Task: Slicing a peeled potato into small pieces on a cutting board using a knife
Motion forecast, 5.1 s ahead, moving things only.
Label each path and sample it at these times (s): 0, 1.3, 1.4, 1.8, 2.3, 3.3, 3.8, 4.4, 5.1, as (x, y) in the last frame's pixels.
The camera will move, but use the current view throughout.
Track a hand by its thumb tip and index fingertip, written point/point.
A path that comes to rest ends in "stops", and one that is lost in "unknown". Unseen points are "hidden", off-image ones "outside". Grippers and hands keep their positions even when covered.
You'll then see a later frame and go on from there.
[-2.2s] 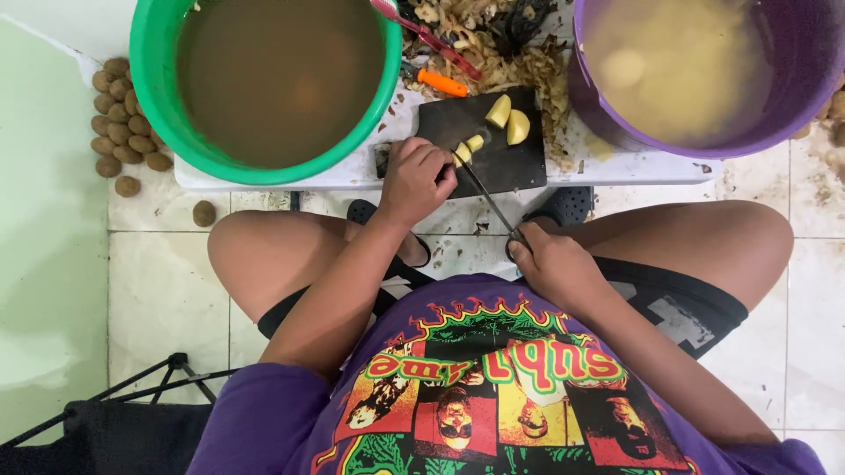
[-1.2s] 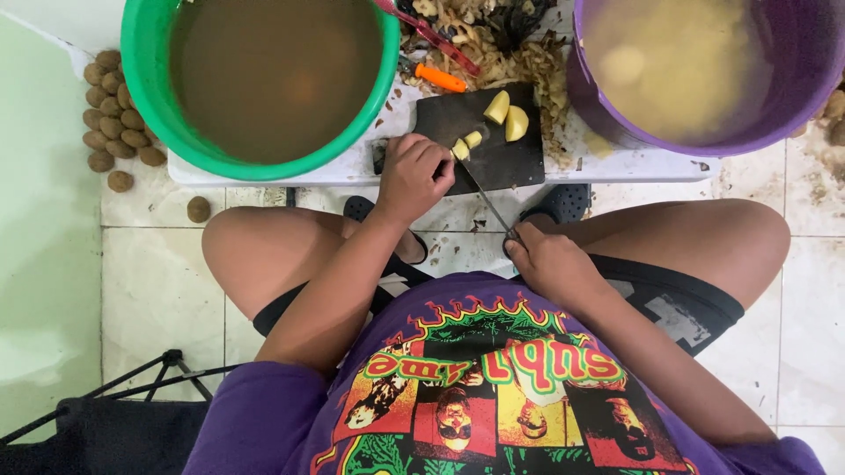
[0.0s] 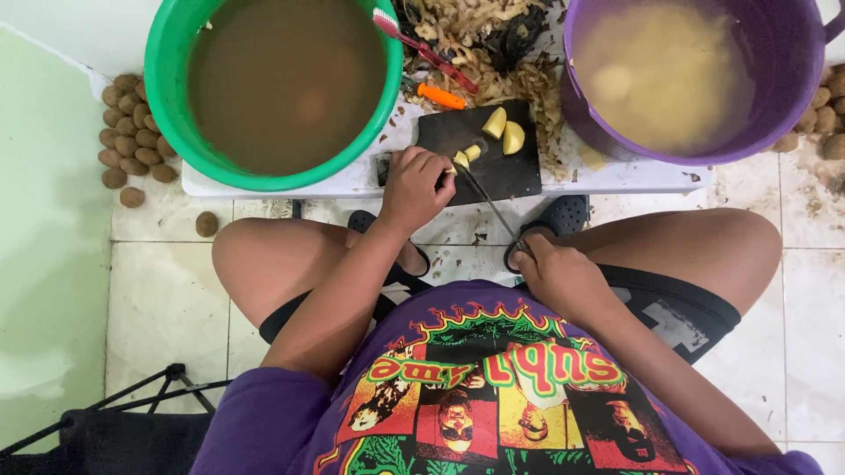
right hand: (520, 256)/(528, 249) (510, 249)/(514, 242) (510, 251)/(515, 243) (508, 253)/(515, 247) (511, 253)/(521, 247) (510, 247)/(516, 241) (506, 253)/(514, 245) stops

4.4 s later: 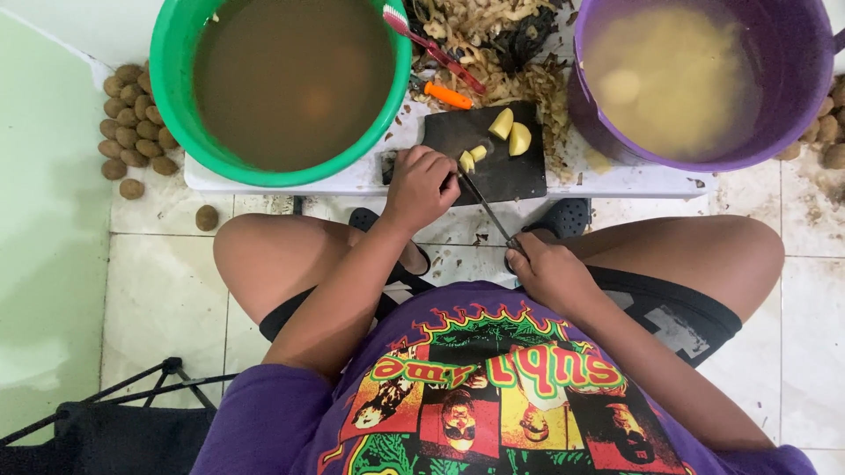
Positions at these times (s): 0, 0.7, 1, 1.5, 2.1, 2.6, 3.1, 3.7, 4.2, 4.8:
right hand: (510, 252)/(515, 244) (508, 252)/(515, 248) (510, 252)/(516, 247) (508, 256)/(517, 251) (509, 258)/(520, 252) (509, 255)/(518, 250) (506, 254)/(517, 250) (508, 258)/(521, 259) (508, 260)/(522, 261) (501, 255)/(512, 252)

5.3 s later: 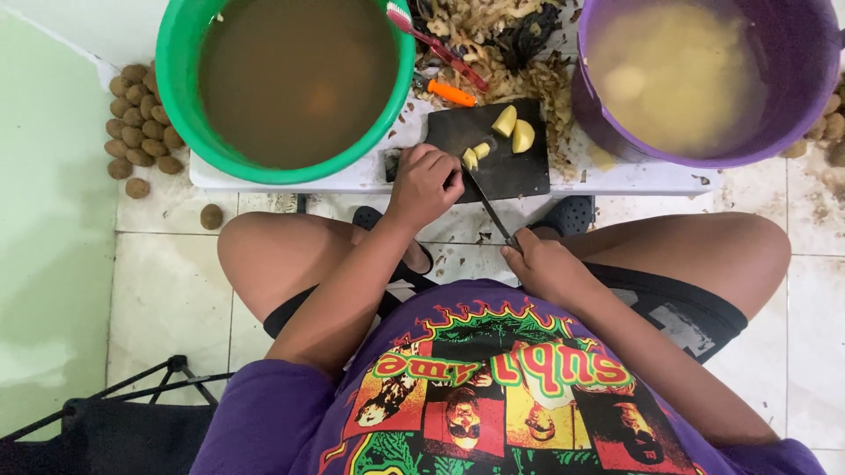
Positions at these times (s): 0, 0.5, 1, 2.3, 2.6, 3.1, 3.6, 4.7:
kitchen knife: (495, 216) (497, 219) (496, 216) (492, 217) (494, 216) (512, 207) (518, 208) (516, 214)
left hand: (453, 169)/(456, 171) (453, 169)/(455, 171) (452, 170)/(456, 170) (449, 167)/(452, 171) (450, 167)/(452, 172) (462, 176)/(465, 144) (468, 175)/(469, 175) (456, 164)/(461, 149)
right hand: (504, 252)/(517, 250) (511, 259)/(525, 259) (509, 256)/(522, 254) (503, 252)/(518, 249) (508, 256)/(528, 257) (525, 254)/(542, 241) (535, 254)/(550, 237) (534, 242)/(527, 236)

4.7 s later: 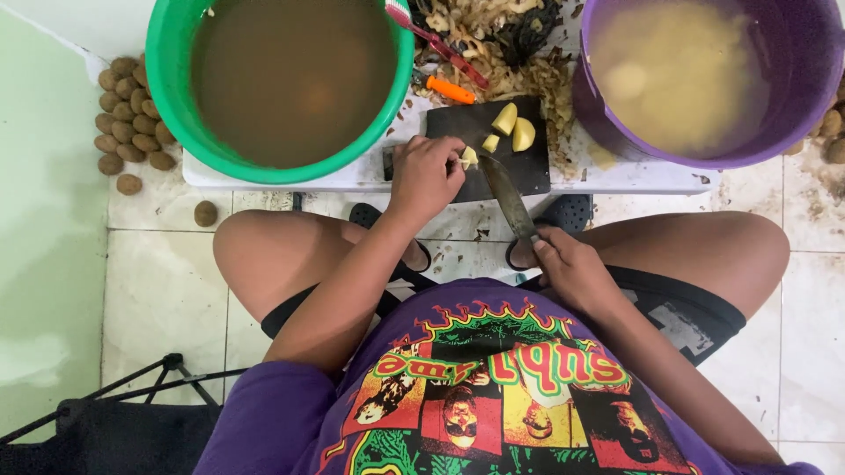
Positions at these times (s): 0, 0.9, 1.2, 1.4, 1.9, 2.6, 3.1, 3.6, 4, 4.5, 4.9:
kitchen knife: (518, 215) (504, 208) (506, 209) (508, 208) (513, 211) (511, 206) (569, 188) (505, 210) (495, 211) stops
left hand: (456, 163)/(461, 149) (461, 153)/(462, 149) (464, 144)/(471, 135) (466, 153)/(476, 140) (471, 156)/(482, 139) (459, 138)/(463, 115) (452, 149)/(454, 128) (453, 171)/(457, 163) (460, 169)/(460, 167) (462, 172)/(463, 164) (451, 168)/(449, 164)
right hand: (535, 244)/(528, 237) (521, 233)/(513, 231) (522, 239)/(517, 234) (522, 237)/(518, 231) (528, 242)/(529, 235) (518, 249)/(527, 232) (573, 205)/(547, 193) (514, 252)/(524, 222) (506, 249)/(512, 223) (508, 238)/(510, 220) (507, 241)/(508, 221)

